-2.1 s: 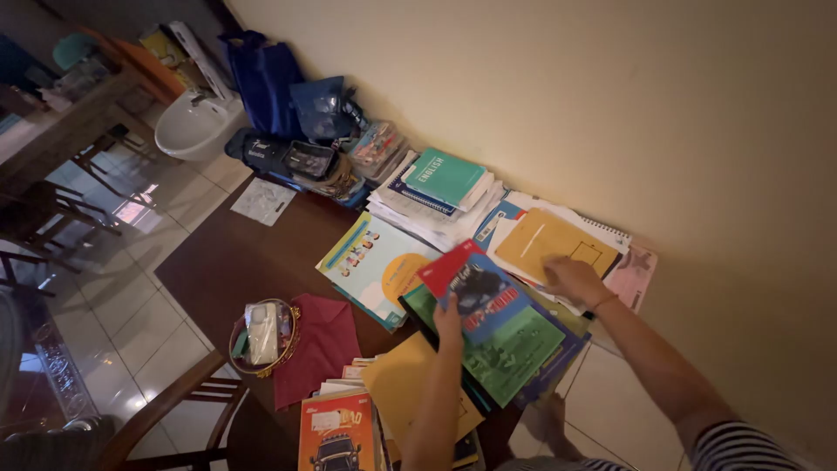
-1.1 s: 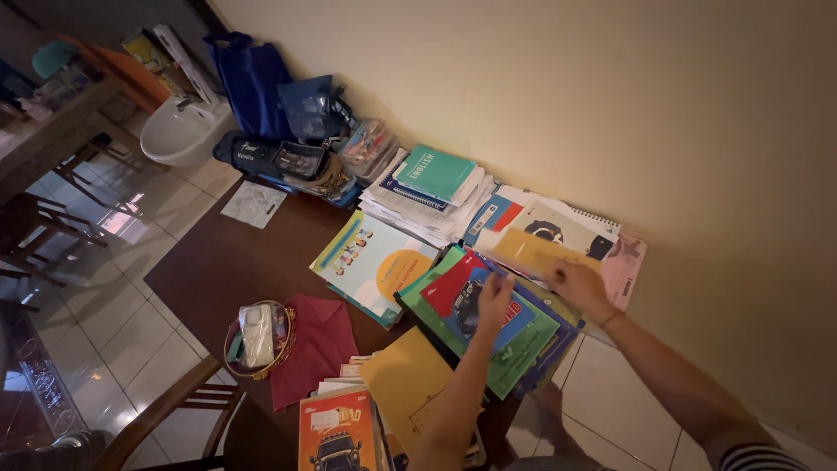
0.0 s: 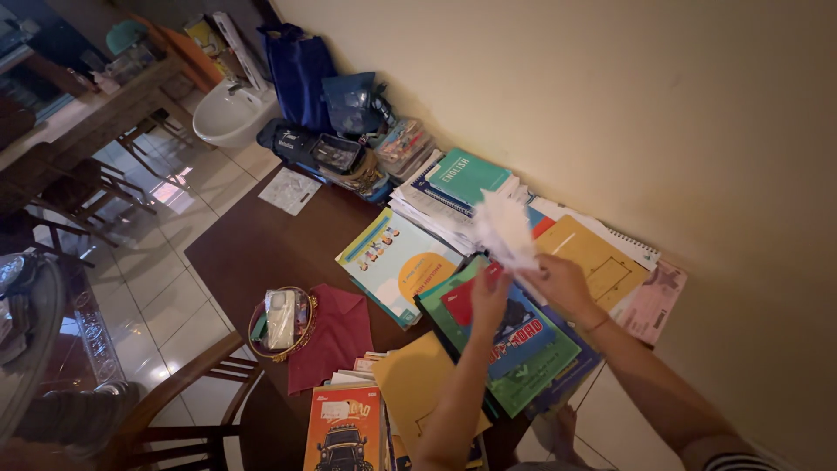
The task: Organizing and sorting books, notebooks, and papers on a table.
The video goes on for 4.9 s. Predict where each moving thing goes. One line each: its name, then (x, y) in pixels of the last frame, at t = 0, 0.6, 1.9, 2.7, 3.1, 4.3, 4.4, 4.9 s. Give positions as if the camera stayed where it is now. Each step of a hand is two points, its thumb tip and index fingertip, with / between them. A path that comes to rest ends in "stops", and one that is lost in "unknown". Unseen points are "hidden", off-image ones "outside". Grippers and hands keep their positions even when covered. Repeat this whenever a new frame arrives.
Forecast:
white printed worksheet: (505, 232) (516, 228) (482, 256) (471, 221) (467, 219) (450, 187) (448, 181) (447, 174)
left hand: (507, 271)/(484, 257) (453, 264)/(458, 260) (425, 234)/(425, 228) (423, 249)/(429, 246) (422, 248)/(427, 243) (397, 209)/(403, 207) (393, 203)/(399, 199) (391, 198)/(397, 191)
right hand: (519, 272)/(536, 270) (589, 227)/(577, 255) (516, 226)/(519, 230) (519, 199)/(511, 202) (517, 196)/(509, 197) (500, 160)/(492, 163) (500, 155)/(491, 156) (500, 146)/(490, 147)

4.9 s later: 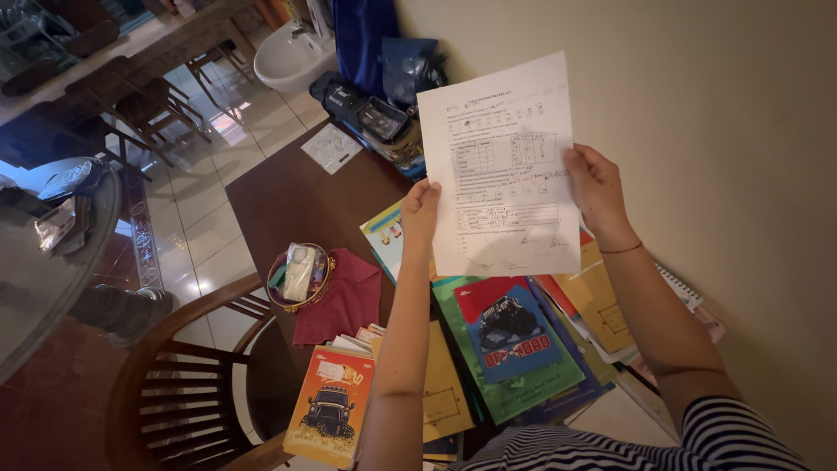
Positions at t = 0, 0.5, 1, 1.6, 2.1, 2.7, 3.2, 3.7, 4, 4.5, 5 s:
white printed worksheet: (501, 170) (500, 168) (499, 169) (498, 169) (498, 169) (497, 169) (497, 169) (481, 203) (485, 203) (458, 233) (459, 239)
left hand: (437, 184)/(444, 178) (436, 183)/(443, 178) (436, 184)/(443, 179) (435, 186)/(442, 180) (435, 186)/(442, 180) (435, 190)/(425, 176) (466, 192)/(450, 176) (453, 192)/(477, 187) (453, 208)/(475, 200) (436, 261)/(438, 254) (433, 254)/(432, 248)
right hand: (568, 152)/(555, 150) (567, 150)/(554, 149) (566, 151)/(553, 149) (564, 151)/(552, 150) (563, 150)/(551, 149) (561, 149)/(551, 149) (557, 152)/(548, 152) (469, 263)/(456, 246) (463, 266)/(463, 223) (482, 228)/(470, 216) (504, 210)/(496, 179)

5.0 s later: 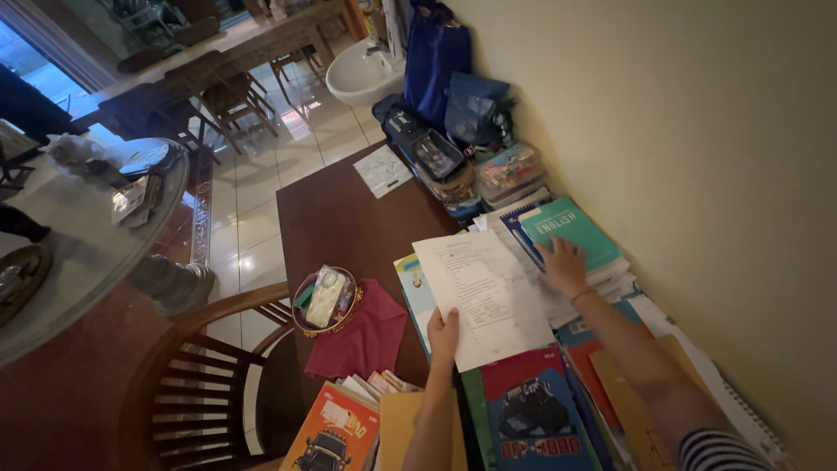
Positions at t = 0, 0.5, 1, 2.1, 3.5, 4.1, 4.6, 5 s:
mustard paper-covered notebook: (647, 400) (647, 400) (647, 400) (647, 400) (623, 407) (596, 435) (584, 443) outside
white printed worksheet: (484, 297) (489, 288) (502, 285) (521, 255) (523, 276) stops
blue and red books with black-and-white top cover: (595, 348) (595, 348) (595, 348) (595, 348) (604, 349) (590, 358) (576, 361) (553, 384)
white illustrated story sheets: hidden hidden hidden hidden (680, 362) (655, 385) (649, 386) (601, 380)
teal English book: (570, 235) (575, 229) (577, 229) (574, 224) (558, 249) stops
navy spiral notebook: (526, 237) (527, 228) (531, 228) (530, 221) (523, 255) stops
left hand: (454, 307)/(454, 299) (458, 297)/(457, 289) (471, 295)/(470, 288) (536, 279)/(518, 259) (582, 377)/(568, 351) (551, 373)/(548, 364) (537, 369)/(539, 365) (542, 360)/(548, 361)
right hand: (538, 274)/(535, 241) (542, 265)/(538, 238) (548, 264)/(543, 261) (536, 252)/(538, 242) (647, 401)/(672, 383) (661, 395)/(712, 382) (658, 401)/(660, 395) (606, 387)/(621, 391)

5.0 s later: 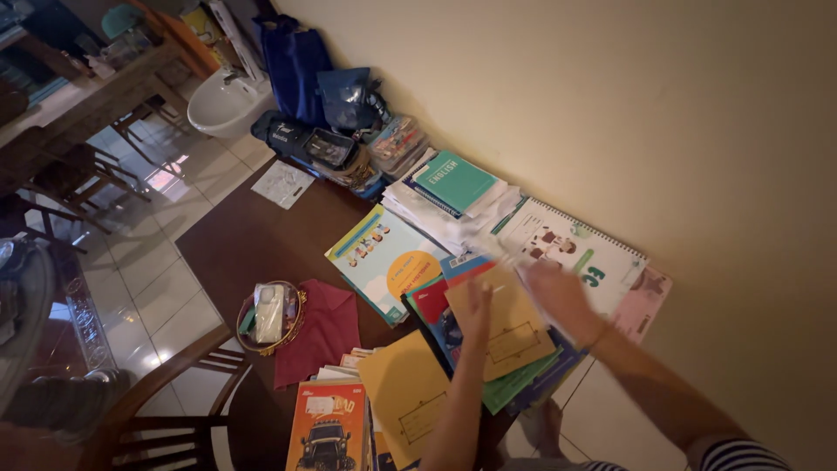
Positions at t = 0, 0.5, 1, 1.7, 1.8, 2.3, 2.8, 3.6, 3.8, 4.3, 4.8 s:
white illustrated story sheets: (521, 275) (491, 280) (483, 273) (483, 282) (482, 283) (475, 279) (594, 211) (470, 303) (479, 302) (506, 272) (500, 282)
small white printed sheet: hidden hidden hidden hidden hidden (481, 308) (441, 279) hidden hidden hidden hidden
left hand: (476, 287)/(483, 288) (443, 280)/(448, 273) (443, 285)/(446, 284) (457, 294)/(467, 286) (456, 294)/(467, 287) (462, 289)/(472, 284) (405, 302)/(411, 298) (460, 335)/(462, 318) (480, 337)/(477, 320) (454, 312)/(447, 304) (481, 297)/(484, 298)
right hand: (524, 276)/(536, 276) (518, 269)/(533, 247) (522, 262)/(527, 276) (473, 340)/(474, 288) (473, 337)/(476, 289) (496, 305)/(492, 262) (641, 235)/(647, 210) (483, 359)/(478, 348) (523, 339)/(526, 334) (564, 268)/(561, 262) (496, 235)/(493, 208)

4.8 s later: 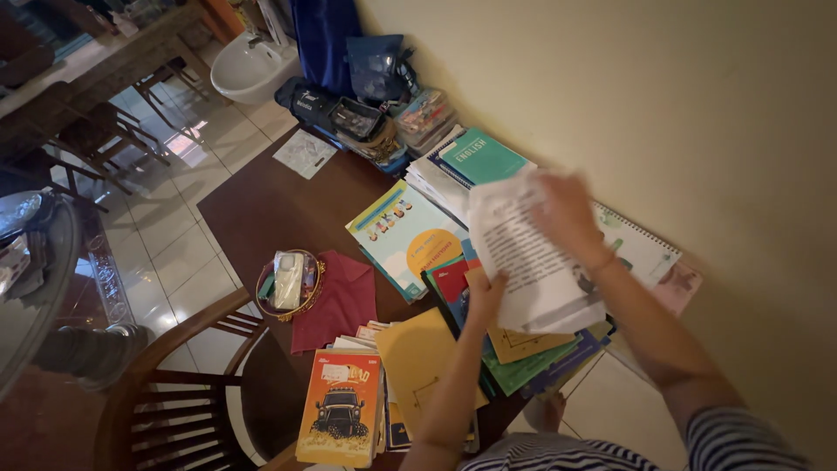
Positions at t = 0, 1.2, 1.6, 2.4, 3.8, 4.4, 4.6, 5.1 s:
white illustrated story sheets: (531, 258) (511, 264) (508, 258) (510, 260) (494, 247) (427, 214) (424, 215) (481, 185)
teal English book: (483, 158) (483, 158) (483, 158) (483, 158) (483, 158) (483, 158) (483, 158) (509, 135)
navy spiral notebook: (454, 171) (454, 171) (454, 171) (454, 171) (454, 171) (454, 171) (454, 171) (481, 145)
left hand: (509, 273)/(512, 275) (498, 304)/(503, 299) (510, 303)/(507, 293) (477, 291)/(493, 292) (472, 285)/(471, 274) (435, 251)/(429, 246) (433, 250)/(424, 249) (473, 210)/(472, 206)
right hand: (534, 208)/(533, 181) (534, 299)/(534, 292) (522, 296)/(531, 287) (493, 311)/(494, 303) (539, 257)/(542, 257) (487, 187)/(480, 158) (493, 176)/(480, 159) (499, 165)/(489, 131)

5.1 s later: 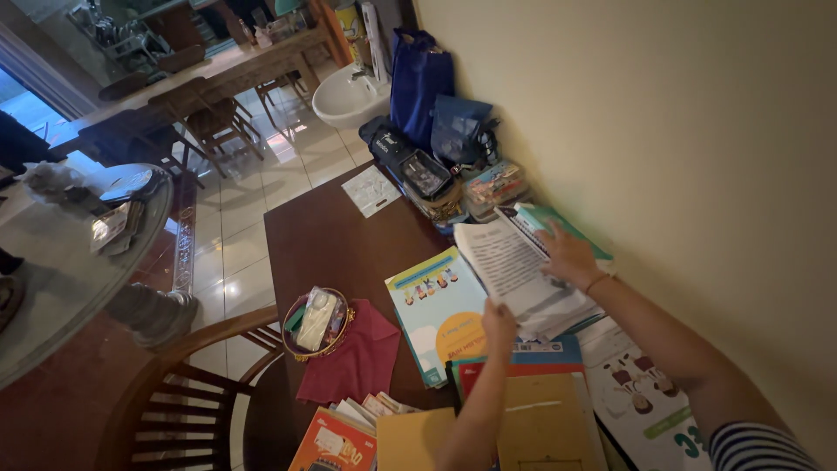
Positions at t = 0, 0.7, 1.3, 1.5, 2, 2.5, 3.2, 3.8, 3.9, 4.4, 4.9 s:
mustard paper-covered notebook: (544, 430) (544, 430) (544, 430) (544, 430) (544, 430) (544, 430) (544, 430) (544, 430) (518, 426) (544, 408) (582, 320)
white illustrated story sheets: (521, 277) (499, 270) (508, 277) stops
teal English book: (565, 232) (555, 247) stops
navy spiral notebook: (531, 234) (511, 248) (518, 258) stops
white spiral-bound EC book: (647, 396) (647, 396) (647, 396) (647, 396) (678, 411) (705, 408) (530, 422) (422, 376) (402, 366) (384, 368) (397, 376)
left hand: (503, 304)/(503, 298) (518, 289)/(505, 282) (553, 337)/(526, 303) (573, 363)/(551, 325) (588, 436)/(579, 390) (557, 430)/(554, 407) (480, 449)/(488, 406) (406, 421)/(392, 383) (389, 416)/(369, 385) (373, 420)/(352, 391) (379, 429)/(362, 396)
right hand: (540, 270)/(537, 232) (530, 287)/(531, 282) (603, 313)/(606, 284) (655, 354)/(660, 340) outside/(657, 432) (724, 460)/(715, 430) (596, 392)/(600, 364) (511, 419)/(512, 406) (496, 435)/(507, 405) (521, 435)/(512, 404) (570, 393)/(574, 359)

